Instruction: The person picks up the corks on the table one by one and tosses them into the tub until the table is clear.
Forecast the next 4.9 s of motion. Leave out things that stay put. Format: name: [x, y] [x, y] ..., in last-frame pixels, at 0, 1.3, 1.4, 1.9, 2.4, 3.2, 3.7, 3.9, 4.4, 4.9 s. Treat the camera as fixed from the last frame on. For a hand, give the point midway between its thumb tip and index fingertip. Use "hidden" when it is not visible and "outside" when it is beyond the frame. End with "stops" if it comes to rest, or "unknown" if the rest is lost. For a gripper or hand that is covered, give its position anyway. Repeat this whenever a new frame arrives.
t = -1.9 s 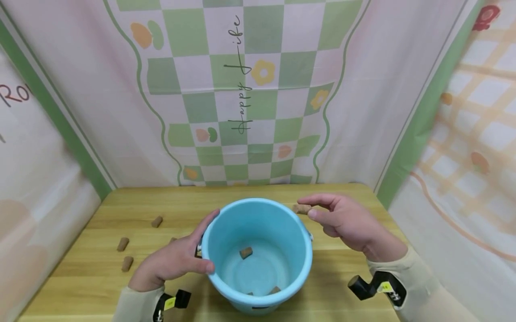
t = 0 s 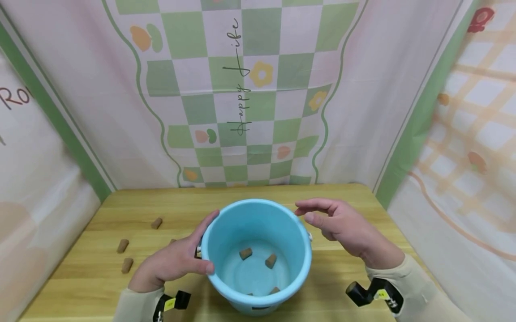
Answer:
left hand: [228, 234] [228, 233] [228, 233] [228, 233] [228, 233] [228, 233] [227, 233] [225, 233] [177, 216] [178, 224]
right hand: [311, 212] [305, 232] [305, 233] [306, 237] stops

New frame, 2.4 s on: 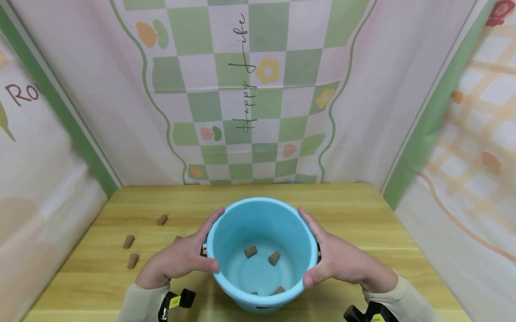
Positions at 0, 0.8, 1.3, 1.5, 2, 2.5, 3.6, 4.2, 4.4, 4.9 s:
left hand: [233, 233] [233, 232] [232, 232] [230, 233] [182, 215] [182, 222] [190, 240] [196, 239] stops

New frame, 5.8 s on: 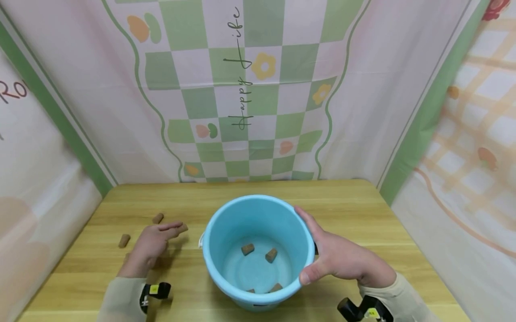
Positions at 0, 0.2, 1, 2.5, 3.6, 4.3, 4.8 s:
small brown cork: [182, 229] [181, 226] [182, 216] [204, 218] [214, 221] [218, 223] [219, 223]
left hand: [192, 226] [191, 223] [191, 212] [214, 216] [225, 220] [229, 223] [228, 224]

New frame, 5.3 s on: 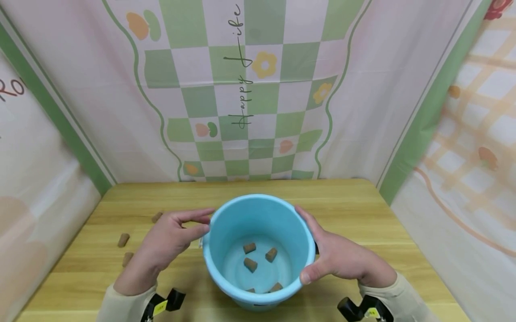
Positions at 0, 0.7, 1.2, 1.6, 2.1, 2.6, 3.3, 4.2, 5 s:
left hand: [224, 219] [177, 206] [156, 214] [142, 220] [134, 228] [136, 236] stops

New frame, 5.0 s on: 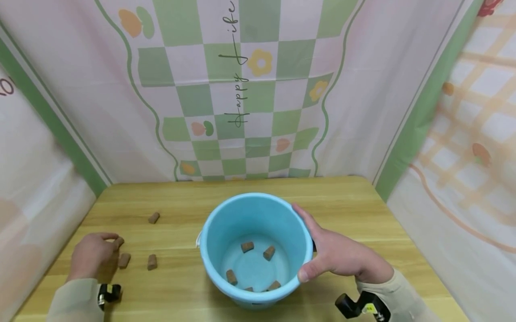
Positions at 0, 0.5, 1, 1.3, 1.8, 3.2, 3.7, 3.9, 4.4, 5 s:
small brown cork: [119, 242] [118, 242] [123, 233] [128, 227] [130, 217] [153, 205] [161, 201] [163, 200] [179, 201] [197, 207]
left hand: [131, 239] [133, 238] [136, 229] [140, 224] [143, 213] [166, 203] [173, 200] [175, 200] [190, 199] [209, 206]

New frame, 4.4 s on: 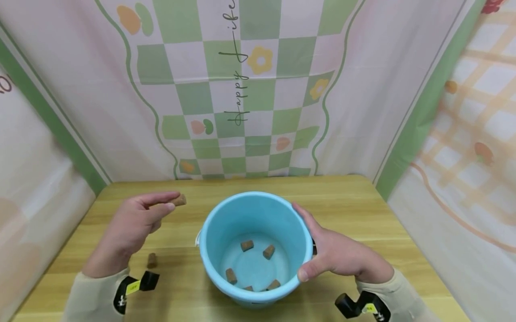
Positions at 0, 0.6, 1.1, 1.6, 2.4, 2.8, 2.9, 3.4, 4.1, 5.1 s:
small brown cork: [178, 200] [197, 207] [205, 211] [210, 214] [219, 217] [241, 271] stops
left hand: [189, 199] [209, 206] [217, 210] [223, 213] [230, 216] [225, 210] [224, 209] [217, 208] [166, 198] [134, 242]

